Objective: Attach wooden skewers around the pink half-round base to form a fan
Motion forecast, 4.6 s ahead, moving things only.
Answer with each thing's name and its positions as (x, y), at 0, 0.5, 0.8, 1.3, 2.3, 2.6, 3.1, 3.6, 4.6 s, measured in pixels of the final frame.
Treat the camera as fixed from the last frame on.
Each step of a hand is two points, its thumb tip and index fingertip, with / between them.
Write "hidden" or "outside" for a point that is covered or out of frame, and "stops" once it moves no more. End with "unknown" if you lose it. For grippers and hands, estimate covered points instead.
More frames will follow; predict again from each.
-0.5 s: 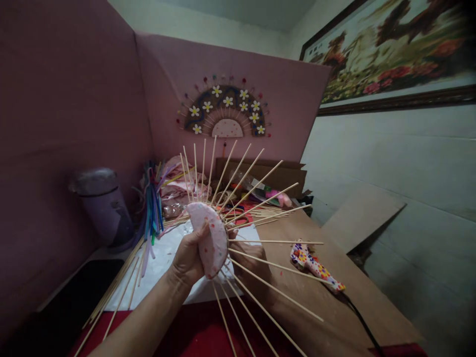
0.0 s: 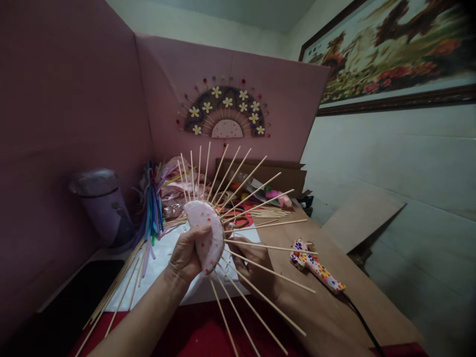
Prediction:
pink half-round fan base with wooden skewers: (207, 235) (207, 234) (200, 228) (194, 224) (196, 227) (193, 226) (192, 224) (191, 223) (186, 220)
left hand: (210, 229)/(212, 223) (209, 226)/(210, 220) (202, 220)/(203, 214) (197, 218)/(198, 211) (195, 214)/(199, 209) (193, 213)/(197, 208) (190, 209)/(196, 207) (186, 209)/(194, 203) (181, 208)/(186, 206)

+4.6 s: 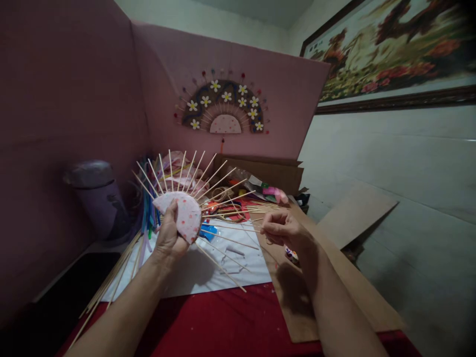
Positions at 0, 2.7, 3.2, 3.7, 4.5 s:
pink half-round fan base with wooden skewers: (183, 213) (200, 212) (198, 213) (191, 209) (177, 210)
left hand: (177, 202)/(183, 199) (205, 211)/(210, 214) (205, 210)/(208, 212) (198, 206)/(204, 210) (184, 205)/(188, 204)

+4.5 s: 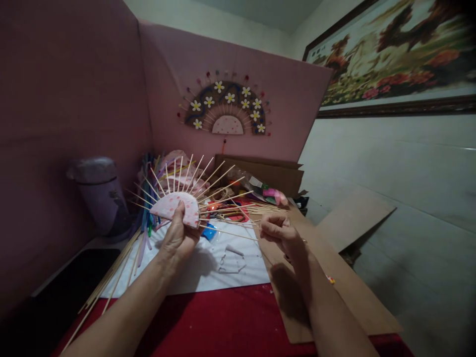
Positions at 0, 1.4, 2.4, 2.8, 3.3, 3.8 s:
pink half-round fan base with wooden skewers: (178, 208) (190, 208) (197, 211) (200, 208) (200, 200) (213, 202)
left hand: (186, 203)/(189, 203) (197, 205)/(206, 208) (201, 206)/(213, 212) (211, 208)/(217, 213) (219, 204)/(216, 204) (233, 211)/(235, 210)
right hand: (262, 223)/(264, 235) (211, 241)/(215, 227) (213, 248)/(202, 249) (217, 243)/(206, 240) (227, 234)/(220, 232) (243, 221)/(237, 221)

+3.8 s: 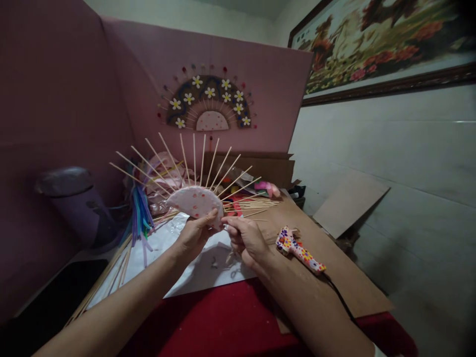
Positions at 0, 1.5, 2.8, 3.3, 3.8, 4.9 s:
pink half-round fan base with wooden skewers: (196, 202) (172, 190) (203, 205) (210, 190) (238, 224) hidden
left hand: (218, 209)/(220, 209) (212, 206)/(208, 201) (223, 209)/(234, 211) (227, 193)/(228, 193) (235, 218)/(244, 197) (218, 211)/(217, 215)
right hand: (228, 219)/(223, 219) (244, 207)/(246, 211) unknown

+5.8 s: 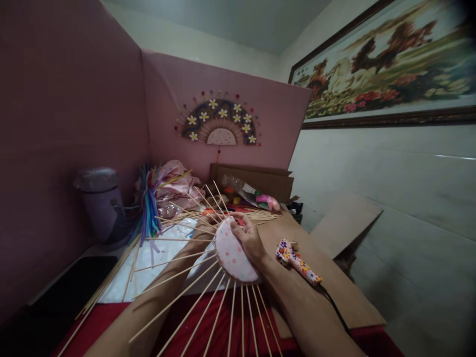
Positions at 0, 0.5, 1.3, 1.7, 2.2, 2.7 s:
pink half-round fan base with wooden skewers: (234, 254) (234, 254) (239, 250) (241, 256) (247, 258) (252, 255)
right hand: (232, 222)/(231, 216) (234, 222)/(234, 215) (237, 220)/(233, 217) (236, 216)/(233, 226) (237, 218)/(237, 224) (242, 217)/(240, 224)

